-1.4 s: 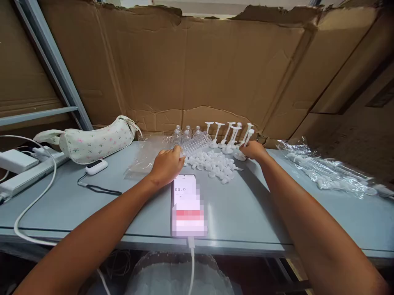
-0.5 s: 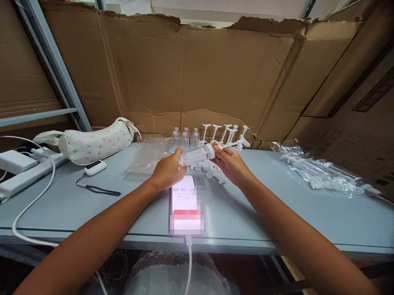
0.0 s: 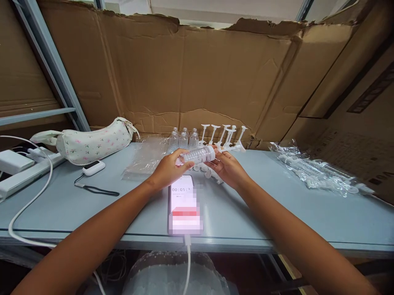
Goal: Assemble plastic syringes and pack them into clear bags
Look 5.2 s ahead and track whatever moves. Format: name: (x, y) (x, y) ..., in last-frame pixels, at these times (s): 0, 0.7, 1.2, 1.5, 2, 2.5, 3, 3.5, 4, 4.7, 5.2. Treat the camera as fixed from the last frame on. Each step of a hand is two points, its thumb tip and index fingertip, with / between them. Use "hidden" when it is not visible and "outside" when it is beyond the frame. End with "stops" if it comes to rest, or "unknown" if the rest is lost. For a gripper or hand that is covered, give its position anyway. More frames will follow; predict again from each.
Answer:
clear ribbed syringe barrel: (195, 156) (194, 157) (196, 157) (198, 157) (194, 163) (193, 164) (195, 162) (198, 161) stops
left hand: (193, 162)/(189, 154) (192, 167)/(189, 152) (186, 163)/(191, 154) (188, 163)/(195, 155) (195, 173)/(195, 153) (197, 173)/(200, 158) (195, 171)/(195, 154) stops
right hand: (215, 149)/(212, 149) (210, 151)/(209, 152) (211, 148)/(208, 153) (211, 149)/(210, 154) (211, 152)/(207, 151) (210, 154)/(203, 150) (211, 152)/(206, 151) (213, 149)/(208, 149) (216, 148)/(217, 144) (220, 147)/(215, 141) (213, 151)/(215, 156)

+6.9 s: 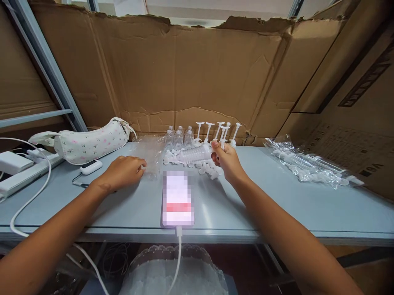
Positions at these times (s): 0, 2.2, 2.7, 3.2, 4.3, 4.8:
clear ribbed syringe barrel: (195, 153) (198, 148) (203, 143) (200, 149) (164, 191) (153, 212)
white syringe plunger with cap: (218, 147) (224, 143) (231, 142) (227, 144) (183, 167) (173, 182)
clear plastic bag: (145, 157) hidden hidden (106, 204) (125, 225) (128, 230)
right hand: (212, 139)/(216, 153) (221, 135)/(221, 147) (233, 133)/(227, 144) (227, 134)/(222, 146) (187, 165)/(188, 162) (178, 179)/(175, 175)

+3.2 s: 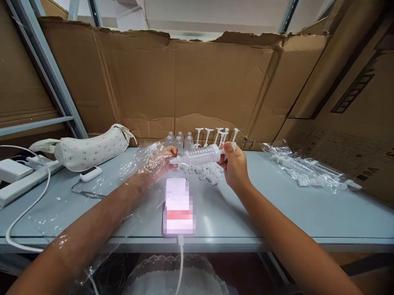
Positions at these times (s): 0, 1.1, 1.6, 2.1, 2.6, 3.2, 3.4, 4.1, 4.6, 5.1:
clear ribbed syringe barrel: (201, 156) (165, 199) (154, 220) (143, 244) (154, 207) (222, 178) (228, 175) (237, 163) (228, 172) (220, 182)
white syringe plunger with cap: (227, 151) (184, 174) (174, 189) (165, 202) (166, 176) (208, 152) (213, 161) (226, 141) (213, 157) (201, 171)
clear plastic bag: (108, 213) (128, 235) (131, 240) (133, 236) (147, 187) (207, 164) (213, 166) (225, 142) (216, 160) (206, 179)
handful of white nozzle tips: hidden hidden hidden hidden hidden hidden hidden (189, 166) (182, 159) (170, 149)
left hand: (179, 159)/(174, 158) (187, 168)/(181, 168) (181, 165)/(176, 165) (175, 155)/(169, 158) (137, 96)/(137, 101) (146, 111)/(146, 118) (146, 119)/(144, 115) (190, 170)/(192, 171) (181, 159)/(185, 161) (173, 144)/(170, 145)
right hand: (226, 142)/(222, 153) (188, 172)/(189, 169) (179, 186)/(176, 181) (183, 182)/(175, 188) (187, 206)/(167, 175) (239, 181)/(196, 171) (242, 176)/(210, 166) (238, 150)/(223, 147) unknown

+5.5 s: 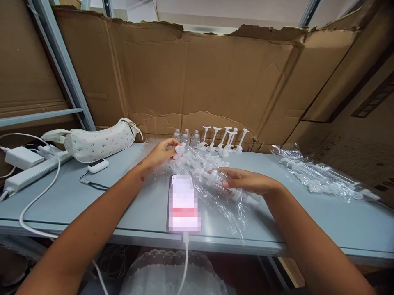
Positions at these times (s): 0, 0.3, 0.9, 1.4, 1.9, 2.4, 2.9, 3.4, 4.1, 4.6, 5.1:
clear ribbed syringe barrel: (229, 185) (229, 185) (230, 186) (230, 186) (230, 184) (225, 176) (223, 174) (224, 167) (230, 161) stops
white syringe plunger with cap: (209, 173) (209, 173) (210, 172) (210, 172) (210, 171) (212, 162) (213, 156) (218, 145) (228, 139) (227, 139) (225, 141)
clear plastic bag: (214, 180) (214, 180) (215, 180) (215, 181) (214, 179) (210, 164) (209, 161) (213, 149) (225, 140) (224, 142) (222, 146)
handful of white nozzle tips: (179, 152) (179, 153) (181, 152) (181, 153) (192, 164) (208, 172) (213, 183) (216, 183) (219, 176) stops
left hand: (185, 150)/(179, 149) (187, 151)/(180, 152) (186, 150)/(180, 151) (183, 151)/(180, 151) (174, 149)/(178, 146) (199, 157)/(201, 159) (203, 160)/(206, 157) (215, 182)/(212, 171) (198, 161)/(199, 159) (178, 166)/(187, 162) (182, 168)/(188, 164)
right hand: (222, 185)/(208, 177) (221, 185)/(208, 178) (221, 184)/(211, 180) (221, 184)/(213, 181) (222, 182)/(213, 179) (224, 174)/(212, 159) (221, 169)/(212, 154) (221, 161)/(216, 149) (229, 153)/(227, 147) (226, 153)/(226, 149) (225, 155)/(225, 149)

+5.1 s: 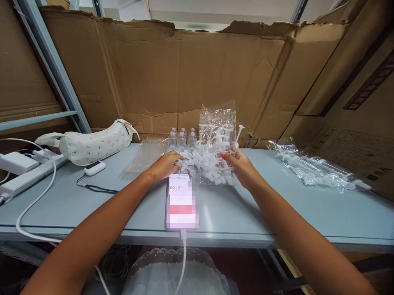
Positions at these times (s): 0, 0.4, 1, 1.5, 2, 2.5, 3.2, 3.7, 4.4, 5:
clear ribbed syringe barrel: (223, 157) (221, 158) (222, 181) (223, 182) (217, 173) (217, 186) (226, 195) (223, 194) (235, 204) (233, 209)
white syringe plunger with cap: (220, 138) (218, 140) (205, 164) (206, 165) (208, 154) (209, 165) (220, 169) (215, 170) (220, 176) (221, 185)
clear plastic bag: (217, 143) (216, 145) (207, 172) (208, 174) (207, 163) (208, 176) (218, 188) (215, 190) (225, 201) (224, 205)
handful of white nozzle tips: (215, 174) (214, 175) (222, 200) (223, 202) (216, 192) (213, 211) (216, 222) (215, 221) (232, 239) (234, 242)
small white nozzle tip: (181, 163) (183, 163) (174, 139) (176, 152) (200, 168) (199, 188) (207, 193) hidden hidden hidden
left hand: (179, 167)/(185, 162) (181, 169)/(184, 168) (174, 142)/(172, 143) (172, 143)/(173, 144) (193, 157)/(195, 157) (203, 170)/(206, 169) (214, 178)/(218, 176) (212, 173)/(212, 173) (212, 176)/(214, 169) (196, 162)/(202, 156)
right hand: (220, 152)/(220, 146) (218, 153)/(219, 147) (213, 174)/(208, 173) (213, 177)/(210, 176) (215, 166)/(206, 158) unknown

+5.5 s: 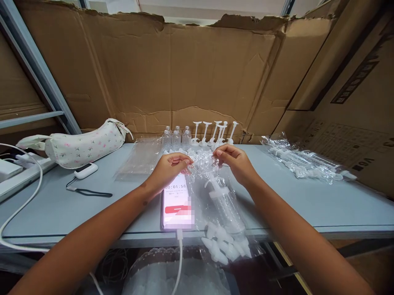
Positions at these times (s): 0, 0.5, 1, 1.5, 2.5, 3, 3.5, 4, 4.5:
clear ribbed syringe barrel: (228, 210) (227, 212) (227, 220) (224, 215) (221, 191) (249, 178) (270, 169) (286, 161) (286, 161)
white syringe plunger with cap: (215, 186) (212, 185) (207, 195) (205, 190) (206, 167) hidden hidden hidden hidden
clear plastic bag: (219, 205) (220, 209) (223, 221) (223, 215) (214, 186) (241, 174) (263, 164) (281, 157) (281, 157)
handful of white nozzle tips: (225, 244) (229, 246) (235, 256) (237, 245) (230, 218) (253, 196) (270, 181) (283, 170) (283, 170)
left hand: (190, 161)/(193, 163) (187, 172)/(191, 155) (201, 169)/(194, 177) (196, 165)/(193, 173) (173, 150)/(175, 140) (174, 159)/(181, 154) (171, 164)/(180, 163) (172, 164)/(174, 164) (167, 167)/(175, 167)
right hand: (216, 151)/(216, 155) (212, 160)/(208, 156) (204, 166)/(200, 164) (207, 165)/(200, 157) (225, 186)/(208, 161) unknown

